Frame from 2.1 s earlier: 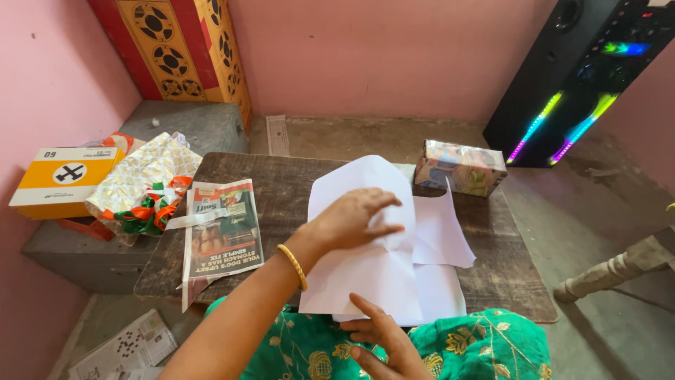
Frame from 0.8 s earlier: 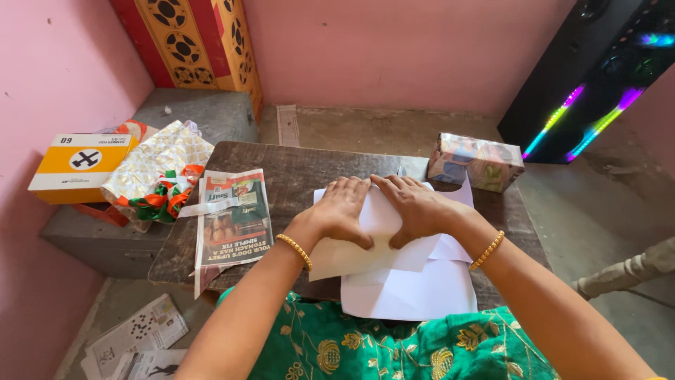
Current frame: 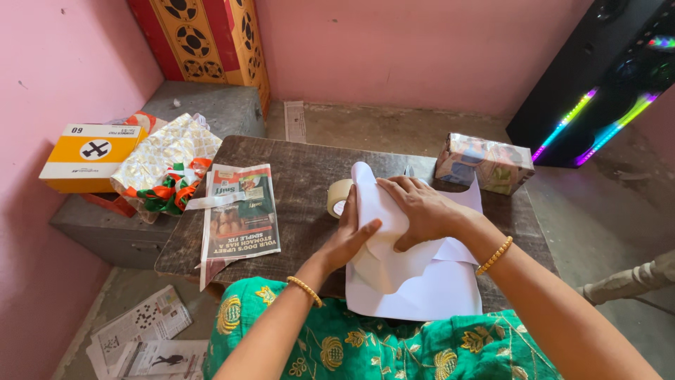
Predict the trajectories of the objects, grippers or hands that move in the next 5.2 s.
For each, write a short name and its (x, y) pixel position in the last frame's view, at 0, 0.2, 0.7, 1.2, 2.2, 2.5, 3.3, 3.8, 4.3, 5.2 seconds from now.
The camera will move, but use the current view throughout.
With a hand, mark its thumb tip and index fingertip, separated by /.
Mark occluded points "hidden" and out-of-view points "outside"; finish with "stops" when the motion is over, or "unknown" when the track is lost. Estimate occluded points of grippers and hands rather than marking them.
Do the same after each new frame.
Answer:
white sheet of paper: (386, 232) (385, 233) (382, 234) (378, 235) (421, 153) (420, 162) (397, 184) (387, 234) (390, 226) (399, 215)
left hand: (376, 223)/(353, 185) (359, 209)/(353, 186) (361, 234)/(350, 203) (311, 222)/(335, 222) (370, 165)/(367, 109) (360, 151)/(353, 107) (349, 201)/(352, 181) (312, 214)/(320, 188) (317, 212)/(314, 172) (313, 174)/(307, 173)
right hand: (401, 253)/(378, 178) (400, 253)/(378, 178) (398, 253)/(379, 180) (398, 252)/(373, 179) (471, 151)/(477, 107) (485, 151)/(485, 117) (507, 180)/(511, 154) (500, 203)/(497, 161) (482, 218)/(476, 206) (499, 208)/(494, 205)

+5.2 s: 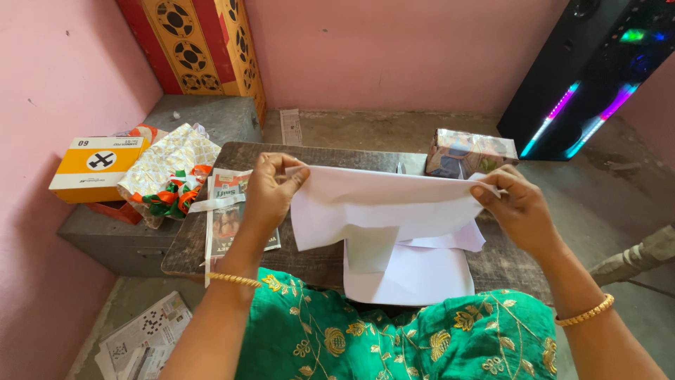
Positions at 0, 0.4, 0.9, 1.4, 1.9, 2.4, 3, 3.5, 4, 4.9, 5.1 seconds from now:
white sheet of paper: (386, 203) (403, 214) (400, 233) (448, 232) (422, 235) (417, 223) (513, 329) (500, 334) (500, 330) (512, 365) (512, 370)
left hand: (305, 167)/(300, 167) (312, 164)/(317, 167) (329, 216)/(320, 178) (344, 264)/(343, 230) (341, 242)/(336, 209) (334, 234)/(333, 221) (438, 343)/(433, 335) (436, 324)/(411, 302) (436, 326)/(429, 290) (429, 291)/(431, 290) (430, 294)/(430, 293)
right hand: (477, 193)/(473, 190) (520, 168)/(476, 167) (499, 210)/(494, 191) (538, 225)/(553, 169) (515, 222)/(507, 195) (534, 214)/(522, 210) (614, 372)/(605, 363) (587, 375)/(573, 367) (592, 365)/(596, 343) (592, 333)/(581, 325) (594, 338)/(581, 326)

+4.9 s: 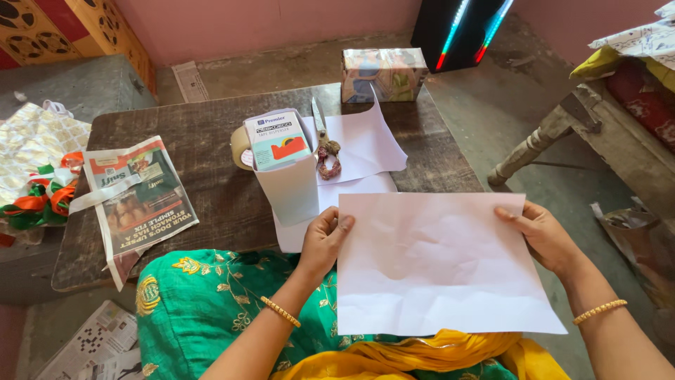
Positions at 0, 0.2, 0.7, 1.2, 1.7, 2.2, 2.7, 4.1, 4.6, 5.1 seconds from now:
white sheet of paper: (439, 262) (440, 266) (430, 262) (437, 272) (446, 269) (371, 169) (253, 170) (174, 335) (184, 329) (184, 328)
left hand: (353, 219)/(356, 218) (354, 222)/(355, 221) (334, 239)/(348, 236) (377, 206)/(379, 209) (442, 213)/(424, 219) (312, 146)/(320, 139) (203, 179)/(194, 126) (138, 330)/(121, 307) (151, 314)/(137, 288) (188, 306)/(147, 278)
right hand: (499, 213)/(490, 208) (501, 216)/(491, 209) (509, 241)/(492, 240) (519, 235)/(500, 231) (522, 191)/(520, 171) (452, 140)/(416, 141) (287, 136)/(293, 120) (170, 340)/(160, 307) (173, 322)/(168, 259) (191, 306)/(194, 261)

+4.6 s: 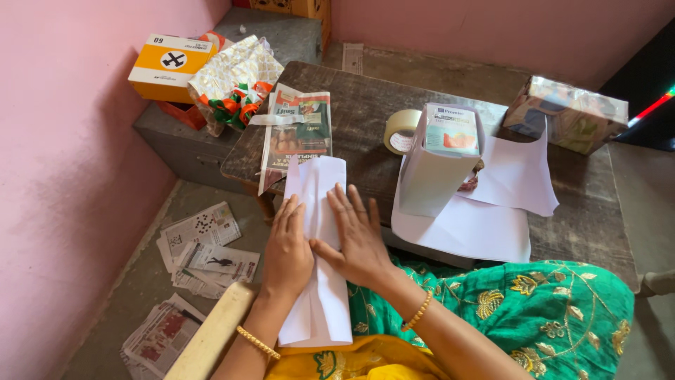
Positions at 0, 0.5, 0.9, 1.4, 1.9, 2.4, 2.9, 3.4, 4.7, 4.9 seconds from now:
white sheet of paper: (319, 253) (316, 253) (319, 255) (319, 235) (330, 234) (334, 243) (330, 251) (315, 253) (318, 246) (323, 248)
left hand: (302, 229)/(301, 204) (330, 238)/(312, 201) (339, 264)/(322, 221) (304, 240)/(290, 206) (313, 216)/(310, 187) (313, 227)/(309, 196) (311, 242)/(308, 211) (301, 228)/(305, 211) (276, 164)/(282, 173) (281, 178)/(284, 180)
right hand: (315, 244)/(332, 194) (326, 240)/(341, 206) (343, 206)/(356, 182) (342, 219)/(339, 212) (332, 218)/(354, 196) (351, 223)/(350, 216) (332, 209)/(339, 224) (329, 231)/(334, 204) (354, 182)/(353, 174) (363, 174)/(361, 177)

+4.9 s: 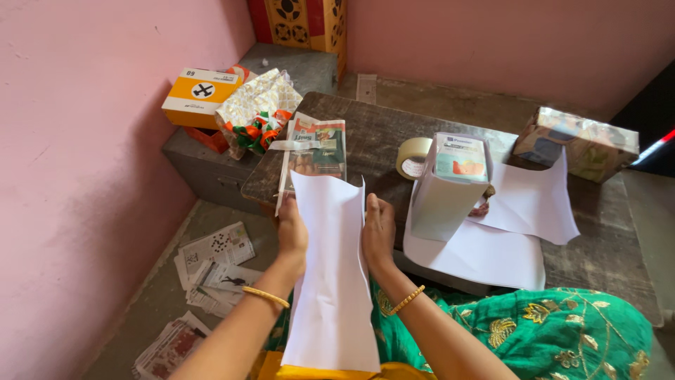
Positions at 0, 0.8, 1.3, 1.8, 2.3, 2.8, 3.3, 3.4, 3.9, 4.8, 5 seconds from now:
white sheet of paper: (332, 270) (323, 282) (324, 288) (324, 291) (323, 287) (323, 276) (475, 72) (513, 63) (506, 78) (663, 271) (615, 341)
left hand: (294, 201)/(297, 203) (303, 252)/(298, 212) (303, 281)/(304, 224) (303, 360)/(304, 247) (300, 361)/(302, 288) (290, 251)/(303, 234) (421, 123)/(418, 118) (441, 141)/(439, 128) (439, 169)/(443, 152) (560, 334)/(573, 332) outside
right hand: (372, 198)/(370, 201) (334, 220)/(342, 220) (320, 237)/(336, 208) (326, 223)/(335, 206) (346, 303)/(337, 273) (358, 251)/(340, 231) (478, 154)/(470, 146) (501, 146)/(494, 136) (495, 176)/(487, 169) outside outside

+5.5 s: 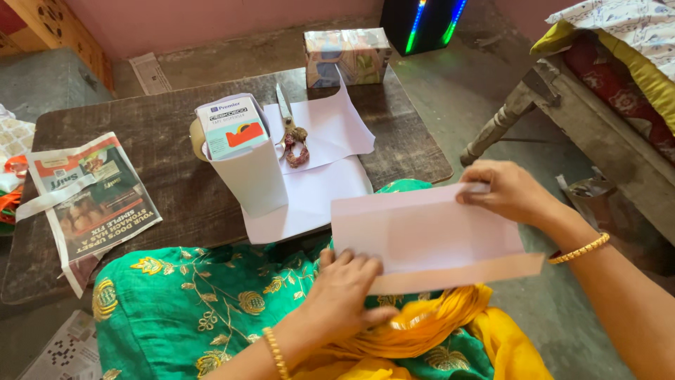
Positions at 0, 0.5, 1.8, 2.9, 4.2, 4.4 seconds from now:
white sheet of paper: (432, 237) (419, 235) (411, 260) (411, 242) (368, 166) (367, 171)
left hand: (385, 316)/(377, 272) (407, 234)/(428, 197) (382, 250)/(380, 245) (404, 209)/(393, 205) (367, 161)/(369, 142) (366, 170)/(365, 153)
right hand: (459, 199)/(462, 186) (456, 204)/(450, 190) (452, 240)/(443, 229) (451, 206)/(452, 212) (388, 124)/(392, 121) (382, 165)/(375, 144)

